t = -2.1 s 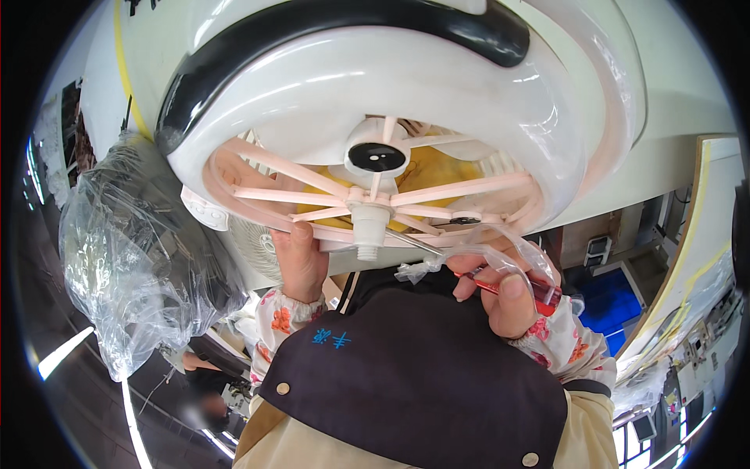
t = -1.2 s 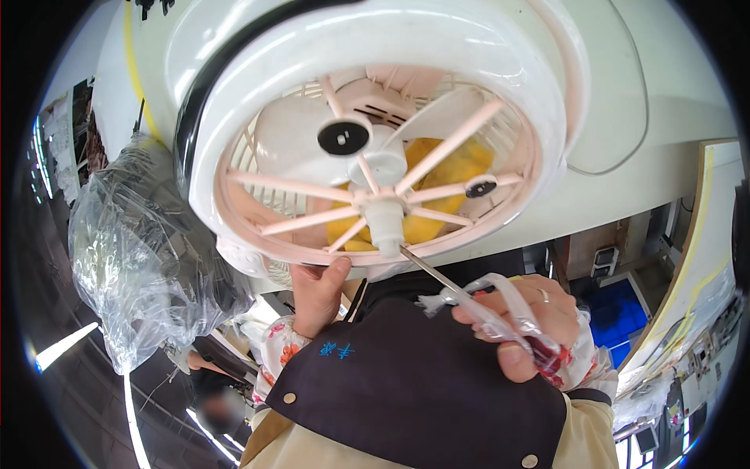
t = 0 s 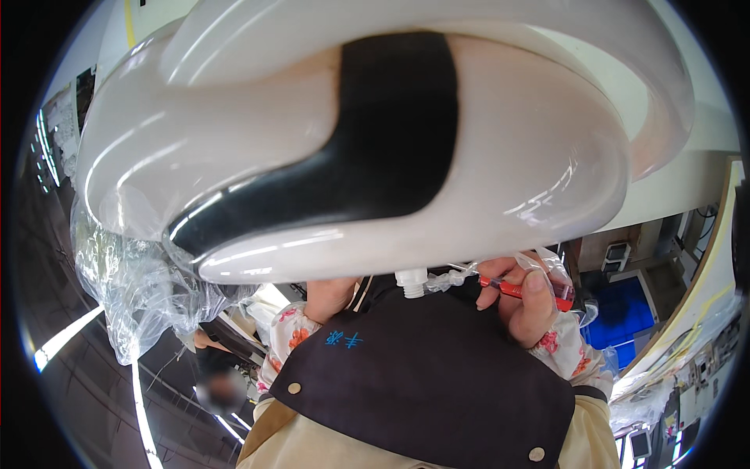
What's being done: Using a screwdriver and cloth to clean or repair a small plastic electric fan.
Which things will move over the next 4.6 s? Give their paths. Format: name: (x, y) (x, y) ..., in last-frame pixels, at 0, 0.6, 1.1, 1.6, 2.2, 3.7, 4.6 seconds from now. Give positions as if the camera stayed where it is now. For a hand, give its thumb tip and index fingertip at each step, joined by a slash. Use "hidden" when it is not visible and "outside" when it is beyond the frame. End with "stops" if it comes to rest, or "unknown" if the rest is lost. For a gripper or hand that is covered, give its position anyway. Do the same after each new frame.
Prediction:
white and pink plastic fan: (375, 152) (377, 154) (409, 161) (422, 137) (415, 131) (424, 127) (417, 161)
red-handled screwdriver: (510, 287) (522, 295) (508, 297) (490, 318) (422, 275) (481, 299) (497, 333)
yellow cloth: hidden hidden (377, 210) (380, 229) (369, 233) (382, 238) (401, 255)
left hand: (358, 258)/(354, 237) (361, 261)/(357, 239) (368, 252)/(364, 228) (372, 244)/(349, 194) (380, 240)/(351, 188) (369, 239)/(347, 189) (357, 269)/(348, 222)
right hand: (539, 273)/(487, 264) (556, 282)/(510, 283) (564, 307)/(527, 298) (526, 363)/(503, 325) (417, 291)/(408, 276) (519, 363)/(489, 323) (507, 331)/(478, 323)

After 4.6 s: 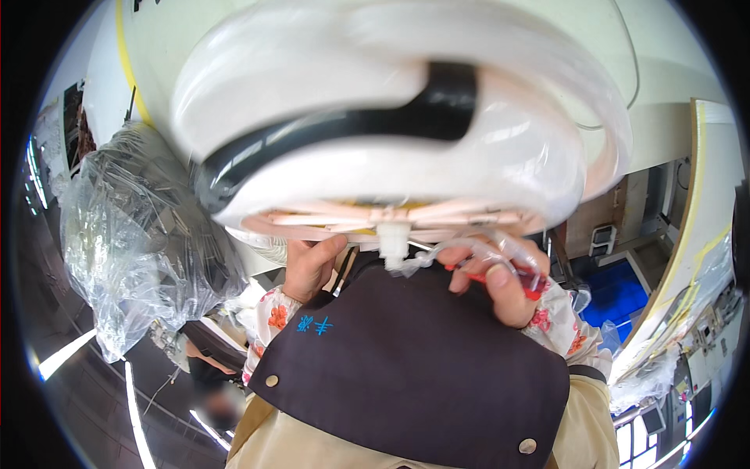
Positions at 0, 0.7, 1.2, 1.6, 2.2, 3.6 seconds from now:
white and pink plastic fan: (393, 135) (332, 138) (361, 137) (404, 216) (406, 152) (415, 154)
red-handled screwdriver: (486, 277) (480, 289) (469, 362) (472, 349) (474, 329) hidden
yellow cloth: (381, 205) (336, 194) (379, 157) (411, 132) hidden hidden
left hand: (341, 240)/(331, 198) (344, 238)/(344, 196) (360, 230)/(374, 204) (385, 221)/(398, 202) (393, 208)/(400, 201) (397, 215)/(400, 202)
right hand: (495, 269)/(465, 273) (497, 325)/(479, 304) (498, 432)/(493, 407) (454, 314)/(439, 290) (442, 306)/(423, 298) (481, 243)/(456, 240)

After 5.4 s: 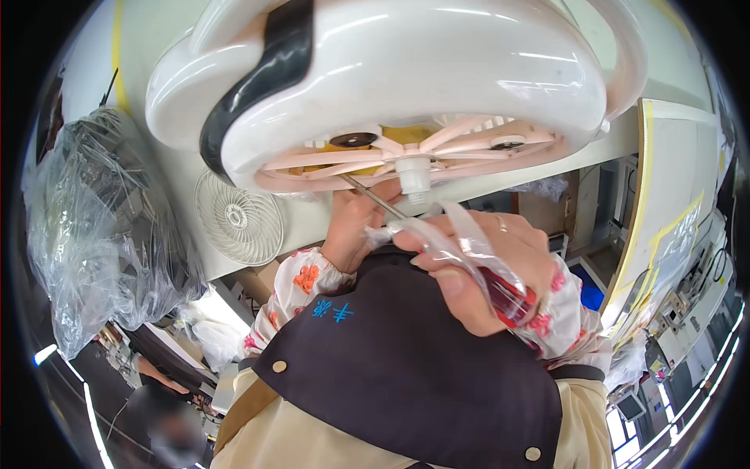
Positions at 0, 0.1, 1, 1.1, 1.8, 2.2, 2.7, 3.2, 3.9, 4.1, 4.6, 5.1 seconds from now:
white and pink plastic fan: (398, 100) (396, 101) (451, 79) (449, 68) (448, 30) (448, 30) (448, 30) (448, 30) (448, 34) (448, 34) (435, 16) outside
red-handled screwdriver: (443, 249) (441, 245) (553, 264) (545, 254) (556, 223) (599, 204) (619, 165) (613, 122) (615, 138) (619, 151) (636, 171) (647, 187)
yellow cloth: (393, 138) (392, 142) (384, 127) (388, 127) (429, 113) (429, 55) (165, 90) (238, 56) stops
left hand: (394, 186)/(393, 165) (393, 190)/(392, 171) (384, 171)/(347, 139) (377, 169)/(333, 139) (396, 85)/(400, 78) (373, 36)/(363, 36) (98, 120)/(105, 112) (223, 52)/(209, 45) (354, 21)/(316, 9) (354, 25)/(313, 12) (343, 34)/(288, 4) (265, 33)/(179, 1)
right hand: (453, 287)/(448, 268) (437, 268)/(434, 247) (586, 317)/(574, 295) (573, 304)/(565, 278) (581, 256)/(583, 243) (641, 244)/(625, 231) (690, 191)/(656, 205) (699, 139)/(660, 155) (702, 149)/(671, 164) (706, 166)/(679, 179) (716, 210)/(683, 212) (700, 237)/(682, 215)

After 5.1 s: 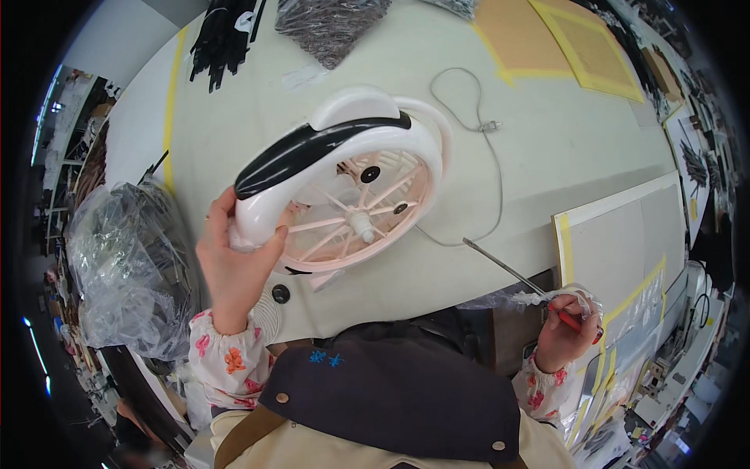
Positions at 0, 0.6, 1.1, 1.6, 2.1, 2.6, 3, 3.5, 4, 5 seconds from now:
white and pink plastic fan: (342, 190) (281, 139) (104, 264) (190, 267) (316, 187) (337, 188) (348, 188) (325, 194) (267, 168) (310, 186)
red-handled screwdriver: (539, 292) (539, 292) (493, 199) stops
left hand: (278, 228)/(237, 191) (185, 204)/(157, 182) (101, 337)/(98, 313) (165, 335)/(151, 309) (247, 256)/(206, 229) (275, 227)/(246, 207) (285, 219)/(263, 200) (253, 225)/(255, 210) (180, 269)/(164, 233) unknown
right hand: (596, 316)/(571, 305) (573, 323)/(559, 303) (503, 229)/(504, 215) (456, 126)/(347, 77) (441, 157)/(422, 145) (424, 142)/(421, 164) (442, 145)/(428, 165) (413, 153)/(395, 121) (447, 236)/(450, 231) (474, 68)/(410, 62)

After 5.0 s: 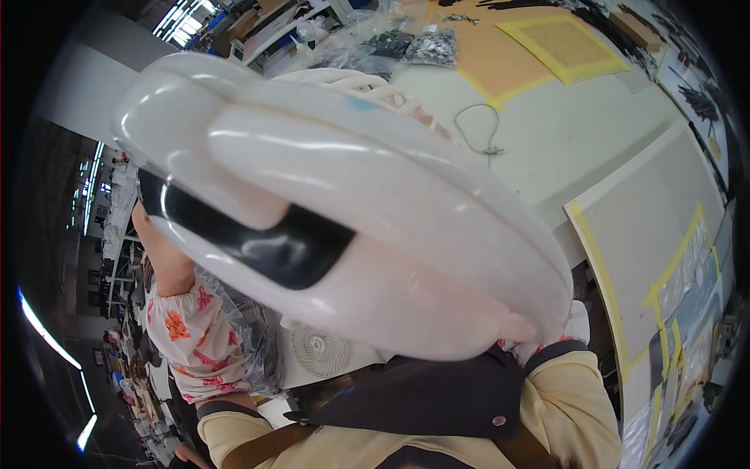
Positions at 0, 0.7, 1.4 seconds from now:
white and pink plastic fan: (346, 211) (372, 216) (383, 230)
left hand: (205, 201)/(183, 166) (306, 246)/(287, 228) (371, 275)/(368, 268)
right hand: (441, 112)/(401, 123) (492, 268)/(495, 253) (432, 226)/(441, 205)

